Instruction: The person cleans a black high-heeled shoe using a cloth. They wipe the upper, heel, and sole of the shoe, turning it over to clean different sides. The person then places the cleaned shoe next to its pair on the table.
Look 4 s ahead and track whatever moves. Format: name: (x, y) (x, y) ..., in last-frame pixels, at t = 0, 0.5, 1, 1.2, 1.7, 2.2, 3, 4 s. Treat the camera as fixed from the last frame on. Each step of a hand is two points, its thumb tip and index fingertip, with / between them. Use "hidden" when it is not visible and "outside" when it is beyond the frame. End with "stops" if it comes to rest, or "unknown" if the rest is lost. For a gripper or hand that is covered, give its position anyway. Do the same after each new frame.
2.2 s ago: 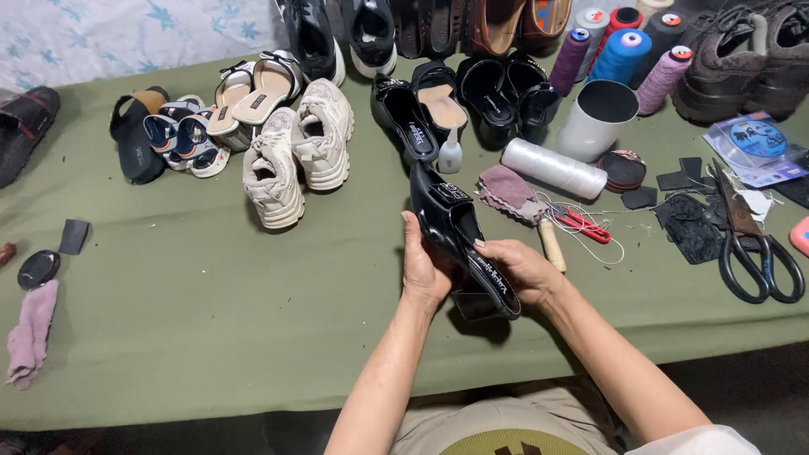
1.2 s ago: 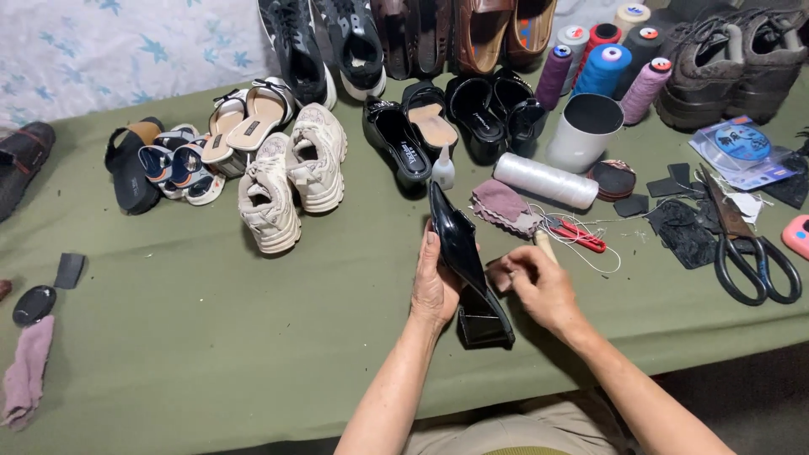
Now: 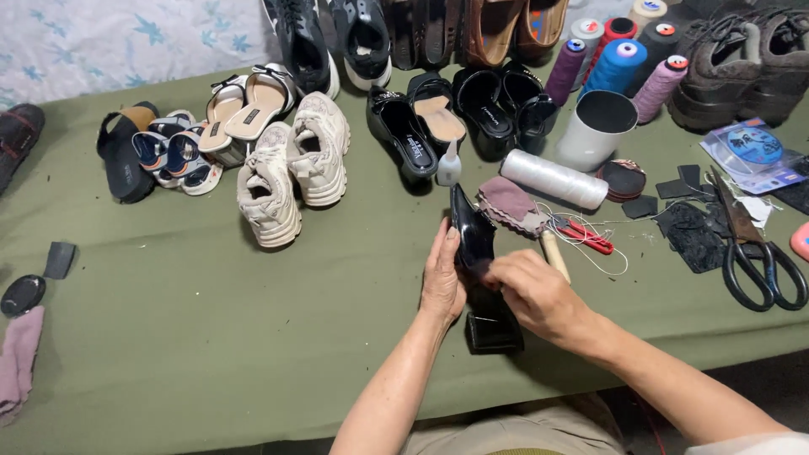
glossy black heeled mule with silver buckle: (475, 257) (471, 249) (474, 284) (472, 251) (457, 229) (461, 249) (463, 249) (432, 256)
small brown polishing pad: (489, 276) (470, 267) hidden hidden hidden (476, 287) (477, 303) (500, 331)
left hand: (454, 233)/(446, 218) (448, 231)/(441, 216) (445, 229)/(444, 214) (452, 229)/(445, 216) (440, 206)/(425, 197) (442, 206)/(426, 200) (443, 211)/(426, 203) (388, 237)/(421, 218)
right hand: (504, 277)/(483, 278) (488, 280)/(466, 278) (471, 260)/(462, 236) (482, 281)/(466, 272) (477, 257)/(459, 256) (491, 301)/(473, 297) (480, 323)/(467, 317) (509, 340)/(508, 340)

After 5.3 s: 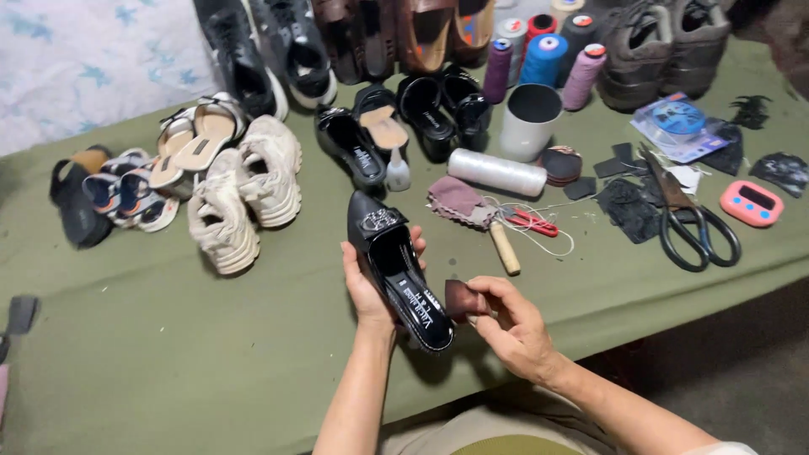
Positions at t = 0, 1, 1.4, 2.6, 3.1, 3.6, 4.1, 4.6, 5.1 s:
glossy black heeled mule with silver buckle: (397, 270) (412, 269) (419, 264) (413, 272) (398, 268) (382, 261) (388, 259) (383, 256) (382, 241)
small brown polishing pad: (460, 298) (560, 153) (395, 176) (351, 205) (381, 179) (406, 244) (418, 263) (372, 210) (376, 246)
left hand: (344, 243)/(405, 227) (379, 231)/(427, 233) (377, 232)/(416, 228) (361, 233)/(406, 226) (355, 233)/(411, 233) (334, 235)/(389, 223) (340, 234)/(385, 227) (336, 224)/(379, 210) (354, 229)/(397, 221)
right hand: (480, 318)/(472, 288) (585, 161)/(571, 147) (417, 180)/(399, 161) (366, 191)/(348, 201) (393, 180)/(383, 176) (420, 244)/(403, 239) (439, 258)/(421, 255) (395, 212)/(372, 201) (371, 261)/(357, 264)

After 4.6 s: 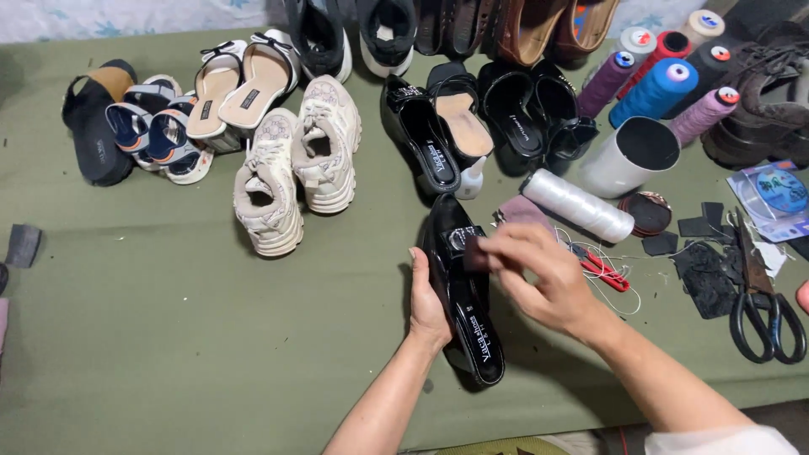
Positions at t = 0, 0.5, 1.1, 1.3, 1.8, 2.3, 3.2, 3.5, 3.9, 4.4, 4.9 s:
glossy black heeled mule with silver buckle: (463, 291) (461, 272) (472, 286) (474, 297) (468, 288) (474, 291) (477, 286) (477, 286) (478, 286) (486, 291) (486, 292)
small brown polishing pad: (478, 254) (475, 296) (471, 346) (471, 345) (471, 344) (442, 227) (472, 212) (475, 211) (459, 198) (455, 210) (468, 251)
left hand: (418, 245)/(463, 234) (434, 251)/(481, 253) (431, 246)/(464, 232) (444, 249)/(468, 235) (431, 246)/(456, 235) (437, 245)/(458, 233) (438, 249)/(455, 231) (438, 250)/(455, 232) (443, 248)/(450, 225) (469, 263)/(452, 233) (463, 262)/(447, 232)
right hand: (503, 261)/(483, 246) (467, 312)/(450, 312) (491, 367)/(472, 364) (487, 297)/(457, 297) (482, 345)/(463, 342) (448, 225)/(439, 215) (478, 196)/(471, 186) (480, 201)/(472, 177) (451, 212)/(442, 186) (456, 219)/(445, 214) (471, 253)/(460, 249)

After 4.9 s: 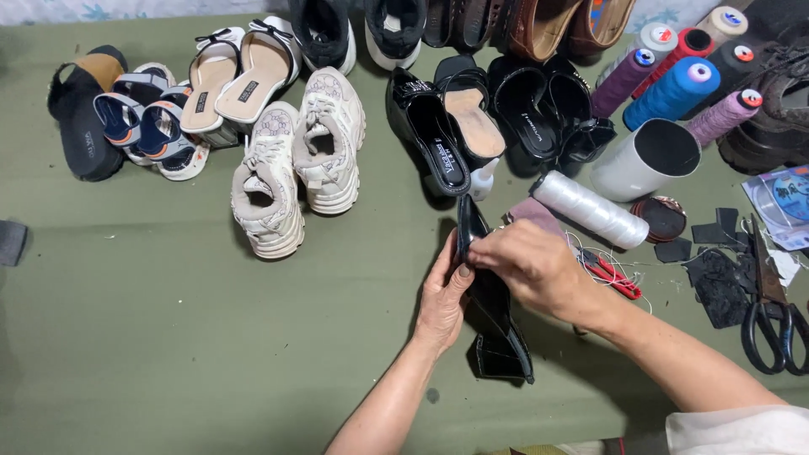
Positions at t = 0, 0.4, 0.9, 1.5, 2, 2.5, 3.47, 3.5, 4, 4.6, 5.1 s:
glossy black heeled mule with silver buckle: (490, 294) (481, 272) (485, 283) (485, 283) (483, 283) (500, 282) (504, 291) (503, 290) (498, 287) (473, 291) (428, 285)
small brown polishing pad: (477, 255) (488, 291) (501, 324) (505, 315) (508, 308) (527, 345) (516, 412) (519, 409) (538, 410) (551, 413) (512, 439)
left hand: (468, 264)/(450, 231) (461, 258)/(451, 229) (465, 261)/(453, 225) (465, 255)/(450, 225) (464, 254)/(452, 225) (491, 251)/(465, 224) (499, 253)/(469, 224) (499, 253)/(469, 224) (486, 245)/(462, 222) (435, 256)/(459, 253) (402, 258)/(434, 239)
right hand: (479, 257)/(468, 253) (491, 303)/(476, 294) (507, 344)/(500, 328) (521, 371)/(522, 368) (516, 324)/(502, 315) (527, 359)/(521, 357) (518, 407)/(509, 408) (521, 413)/(512, 414) (541, 418)/(531, 420) (558, 432)/(560, 424) (521, 450)/(521, 443)

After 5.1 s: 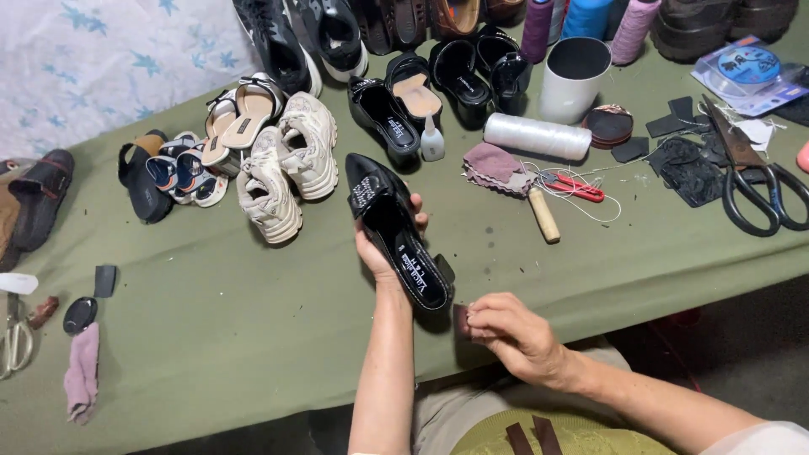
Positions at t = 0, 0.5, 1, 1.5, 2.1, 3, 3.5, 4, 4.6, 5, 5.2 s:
glossy black heeled mule with silver buckle: (394, 233) (383, 244) (374, 248) (371, 244) (366, 244) (364, 242) (368, 240) (388, 240) (427, 253) (431, 246) (434, 248)
small brown polishing pad: (464, 322) (447, 305) (460, 260) (446, 256) (438, 261) (437, 278) (445, 263) (404, 237) (458, 161) (445, 187) (450, 163)
left hand: (367, 214)/(389, 193) (357, 227)/(376, 196) (349, 232)/(365, 202) (352, 225)/(363, 198) (335, 233)/(349, 207) (333, 228)/(350, 202) (339, 225)/(360, 205) (364, 227)/(392, 204) (400, 223)/(437, 212) (402, 211)/(440, 205) (401, 216)/(445, 215)
right hand: (477, 332)/(468, 321) (465, 319)/(455, 309) (469, 270)/(467, 259) (455, 267)/(454, 252) (444, 272)/(445, 268) (446, 294)/(442, 286) (460, 277)/(454, 263) (421, 251)/(414, 244) (473, 170)/(466, 158) (463, 190)/(453, 180) (467, 176)/(458, 160)

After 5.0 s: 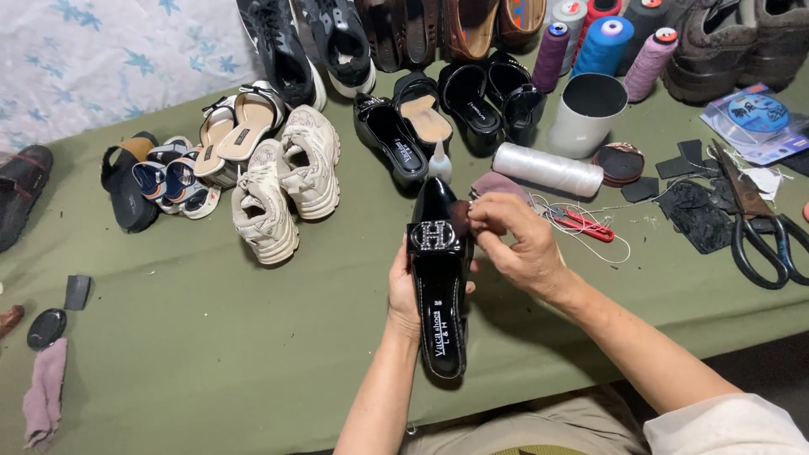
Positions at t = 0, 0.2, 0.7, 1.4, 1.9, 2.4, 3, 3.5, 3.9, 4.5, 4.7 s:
glossy black heeled mule with silver buckle: (440, 274) (442, 276) (457, 279) (460, 280) (458, 277) (448, 281) (424, 249) (414, 250) (408, 255) (381, 262) (383, 264)
small brown polishing pad: (461, 216) (470, 192) (466, 175) hidden hidden hidden (409, 289) (404, 309) (446, 341) (464, 315) (448, 309)
left hand: (410, 235)/(451, 232) (407, 240)/(456, 243) (429, 239)/(466, 231) (426, 233)/(445, 215) (413, 237)/(430, 215) (407, 228)/(436, 223) (380, 226)/(419, 221) (375, 229)/(409, 221) (357, 238)/(415, 222) (361, 248)/(377, 229) (368, 254)/(380, 236)
right hand: (480, 220)/(471, 210) (486, 206)/(480, 191) (476, 164)/(455, 167) (435, 208)/(425, 220) (430, 172)/(436, 179) (410, 231)/(406, 232) (425, 287)/(416, 293) (410, 322)/(401, 326) (466, 359)/(450, 361) (490, 320)/(474, 316) (473, 314)/(458, 311)

